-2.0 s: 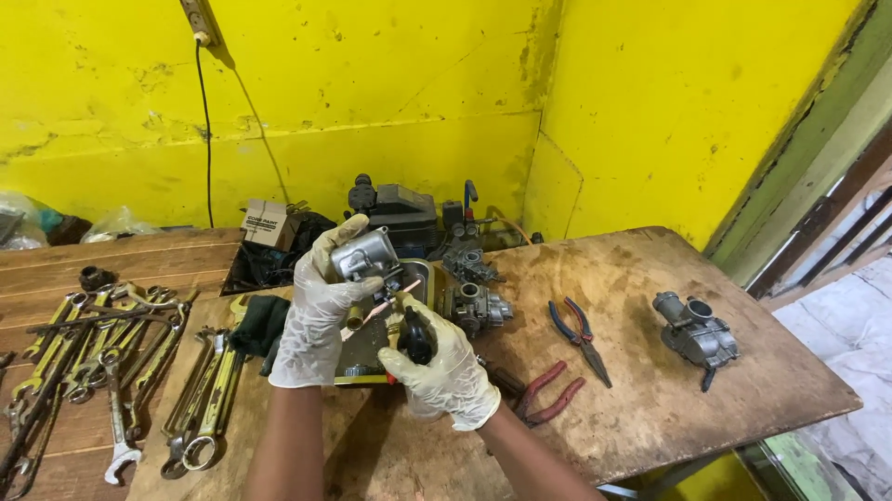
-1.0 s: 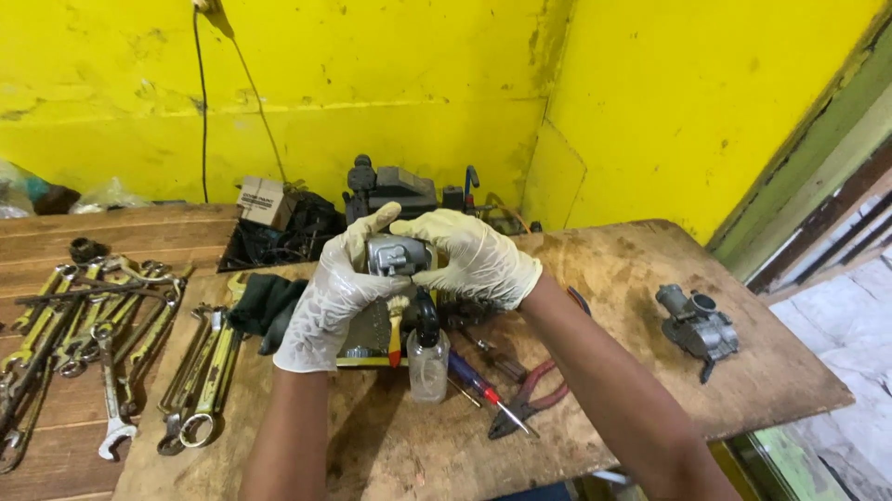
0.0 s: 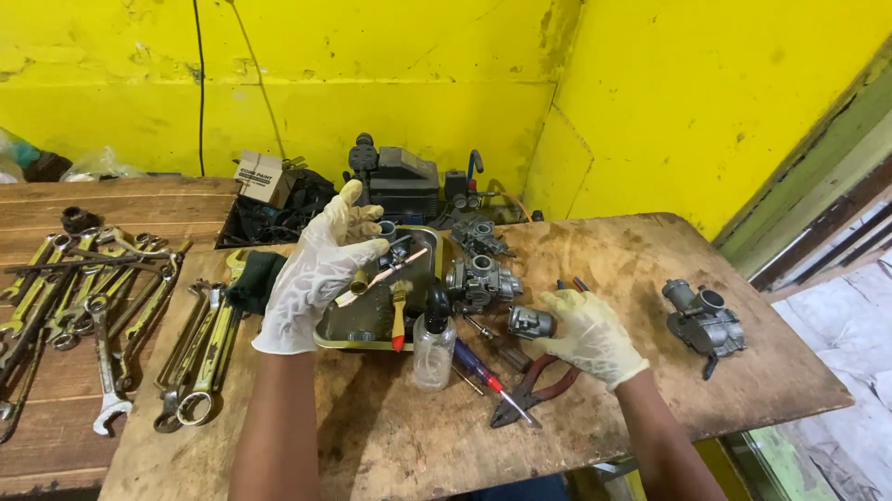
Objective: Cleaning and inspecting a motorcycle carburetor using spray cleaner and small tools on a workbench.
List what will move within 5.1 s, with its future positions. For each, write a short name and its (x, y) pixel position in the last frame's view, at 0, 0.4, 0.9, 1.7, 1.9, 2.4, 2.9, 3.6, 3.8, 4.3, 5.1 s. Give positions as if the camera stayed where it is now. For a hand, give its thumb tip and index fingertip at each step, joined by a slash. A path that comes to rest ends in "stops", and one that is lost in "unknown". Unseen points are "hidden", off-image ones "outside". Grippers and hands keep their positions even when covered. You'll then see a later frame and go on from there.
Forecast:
clear spray bottle with black trigger: (433, 347) (433, 347) (438, 338) (442, 339) (435, 342) (437, 342) (445, 336) stops
grey metal carburetor body: (392, 245) (392, 245) (386, 242) (388, 243) (389, 243) (386, 243) (390, 241) (391, 242) (391, 243) (394, 240) (391, 202)
left hand: (387, 244)/(356, 185) (376, 255)/(349, 202) (382, 271)/(352, 220) (386, 271)/(368, 224) (390, 269)/(368, 225) (392, 273)/(367, 223) (391, 266)/(371, 226) (395, 267)/(371, 246) (399, 266)/(372, 245) (399, 250)/(398, 234) (395, 221)/(365, 186)
right hand: (529, 342)/(534, 293) (433, 368)/(455, 272) (425, 310)/(433, 263) (411, 331)/(433, 278) (401, 337)/(410, 277) (402, 345)/(414, 298) (409, 295)/(420, 282) (429, 301)/(434, 270) (428, 300)/(432, 270) (430, 295)/(431, 270) (411, 300)/(415, 283)

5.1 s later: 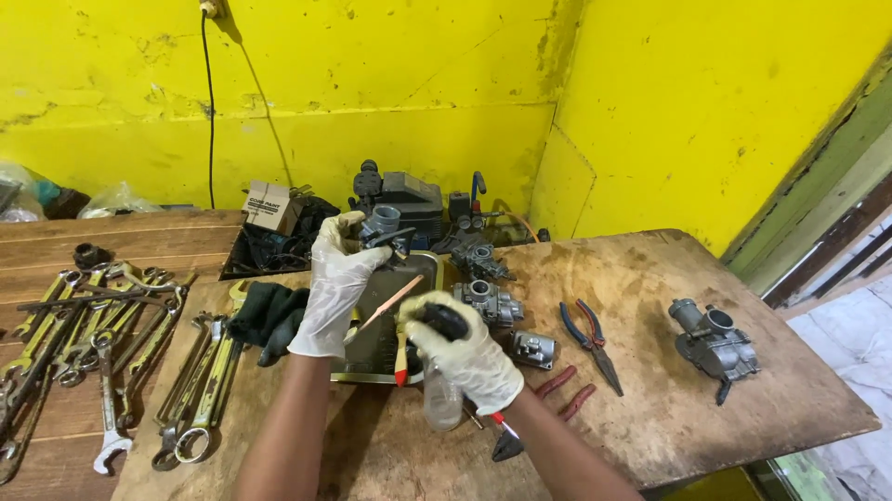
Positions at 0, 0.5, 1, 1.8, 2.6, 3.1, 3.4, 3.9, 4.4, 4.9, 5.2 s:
grey metal carburetor body: (382, 232) (404, 237) (401, 230) (406, 240) (405, 239) (397, 232) (395, 233) (408, 238) stops
left hand: (389, 249)/(360, 216) (416, 259)/(385, 216) (418, 251)/(380, 204) (412, 259)/(385, 212) (412, 261)/(386, 213) (404, 257)/(371, 209) (404, 251)/(372, 208) (418, 260)/(387, 213) stops
right hand: (404, 330)/(408, 313) (381, 324)/(403, 329) (392, 322)/(413, 329) (405, 304)/(425, 313) (411, 300)/(434, 302) (400, 313)/(427, 319) (398, 316)/(421, 326) (393, 313)/(420, 316) (398, 311)/(425, 318) (406, 309)/(436, 328) (400, 313)/(425, 319)

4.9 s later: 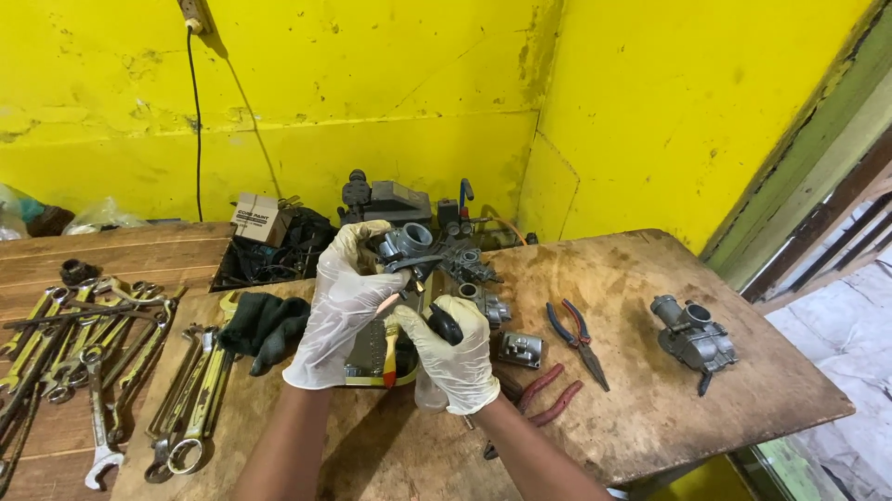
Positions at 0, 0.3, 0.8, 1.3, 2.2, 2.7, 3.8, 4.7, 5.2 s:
clear spray bottle with black trigger: (436, 362) (436, 362) (434, 366) (439, 368) (445, 367) (445, 365) (422, 379) (442, 361) (467, 367)
grey metal carburetor body: (406, 249) (401, 245) (398, 242) (396, 240) (391, 241) (392, 240) (390, 239) (397, 243) (399, 247)
left hand: (411, 267)/(382, 220) (409, 267)/(380, 222) (405, 262)/(375, 218) (407, 259)/(375, 216) (394, 259)/(363, 215) (393, 260)/(361, 213) (395, 263)/(369, 219) (404, 260)/(372, 214) (405, 266)/(381, 214)
right hand: (397, 312)/(427, 329) (392, 315)/(416, 320) (386, 323)/(415, 334) (399, 313)/(431, 331) (405, 309)/(426, 320) (415, 312)/(431, 322) (383, 339)/(410, 357) (399, 313)/(421, 326) (436, 262)/(433, 297)

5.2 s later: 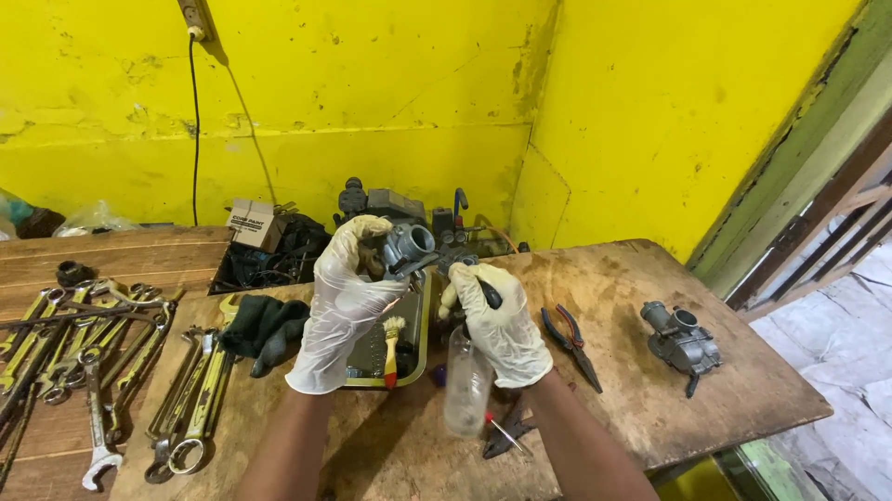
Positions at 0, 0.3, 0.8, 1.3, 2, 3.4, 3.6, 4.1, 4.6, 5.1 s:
clear spray bottle with black trigger: (468, 367) (480, 371) (494, 364) (504, 358) (502, 358) (509, 353) (509, 369) (481, 376) (461, 376) (463, 370)
grey metal carburetor body: (403, 252) (407, 254) (410, 256) (420, 258) (428, 264) (433, 271) (431, 270) (427, 266) (419, 262) (418, 260)
left hand: (409, 270)/(387, 221) (415, 268)/(392, 219) (416, 256)/(398, 231) (419, 265)/(416, 240) (428, 276)/(426, 245) (434, 283)/(439, 249) (433, 281)/(433, 248) (425, 280)/(424, 238) (427, 269)/(410, 222) (421, 264)/(407, 215)
right hand: (439, 267)/(435, 300) (441, 268)/(443, 291) (467, 249)/(462, 300) (454, 242)/(456, 288) (445, 241)/(455, 285) (461, 234)/(463, 290) (460, 251)/(466, 311) (436, 268)/(440, 315) (420, 271)/(425, 314) (409, 271)/(418, 290)

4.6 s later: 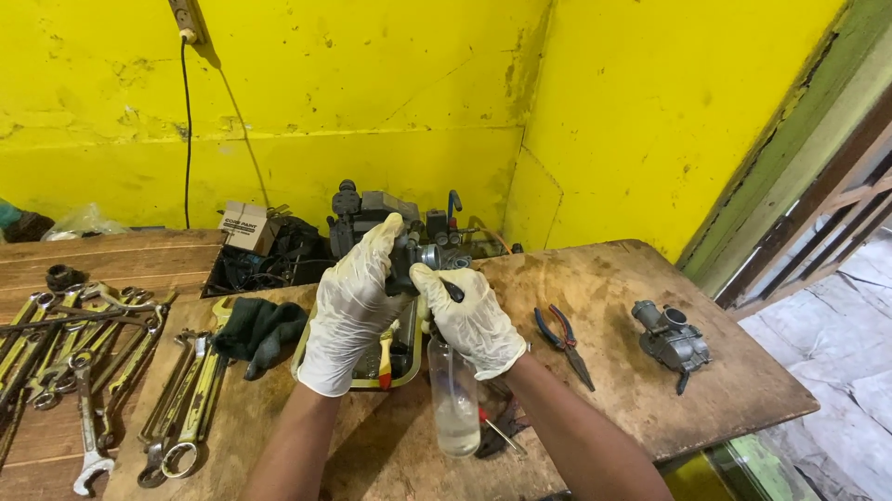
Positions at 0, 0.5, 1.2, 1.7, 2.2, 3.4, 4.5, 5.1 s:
clear spray bottle with black trigger: (453, 374) (455, 368) (470, 347) (472, 365) (444, 393) (448, 402) (448, 402) (439, 388)
grey metal carburetor body: (411, 262) (410, 259) (413, 260) (409, 262) (408, 264) (413, 266) (407, 273) (393, 258)
left hand: (419, 269)/(401, 221) (413, 263)/(399, 215) (411, 275)/(398, 214) (407, 262)/(394, 207) (387, 289)/(388, 215) (404, 266)/(399, 209) (425, 284)/(408, 238) (405, 267)/(384, 232)
right hand: (412, 270)/(417, 313) (401, 270)/(411, 290) (429, 234)/(432, 289) (426, 279)/(431, 294) (412, 350)/(405, 332) (426, 259)/(425, 254) (490, 392)/(465, 316) (399, 337)/(402, 335)

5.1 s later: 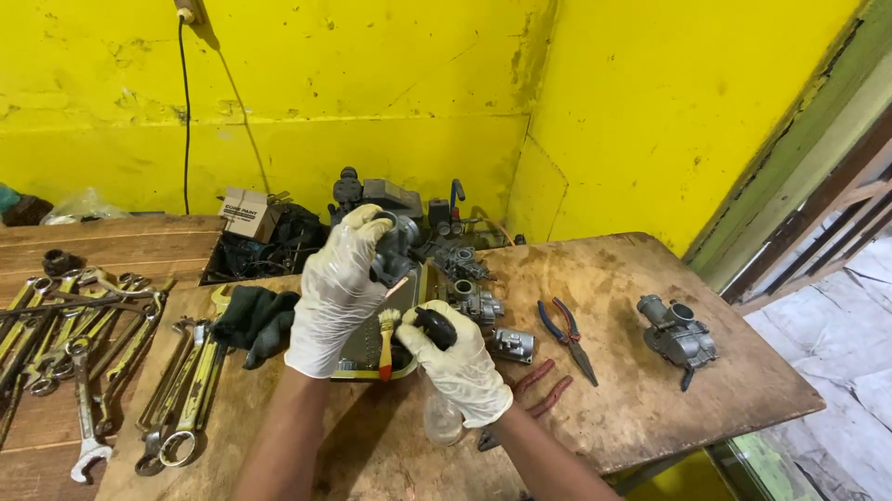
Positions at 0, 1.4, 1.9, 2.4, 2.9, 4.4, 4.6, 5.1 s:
clear spray bottle with black trigger: (440, 381) (425, 366) (431, 361) (434, 369) (434, 361) (432, 352) (433, 349) (425, 365)
left hand: (407, 257)/(386, 221) (405, 250)/(397, 229) (399, 254)/(400, 228) (401, 253)/(407, 232) (402, 257)/(407, 230) (401, 268)/(390, 232) (398, 265)/(392, 234) (392, 243)/(395, 220)
right hand: (401, 329)/(403, 327) (392, 312)/(413, 318) (398, 307)/(424, 315) (378, 318)/(407, 312) (388, 305)/(420, 307) (376, 292)/(412, 298) (378, 291)/(412, 292) (366, 307)/(407, 320)

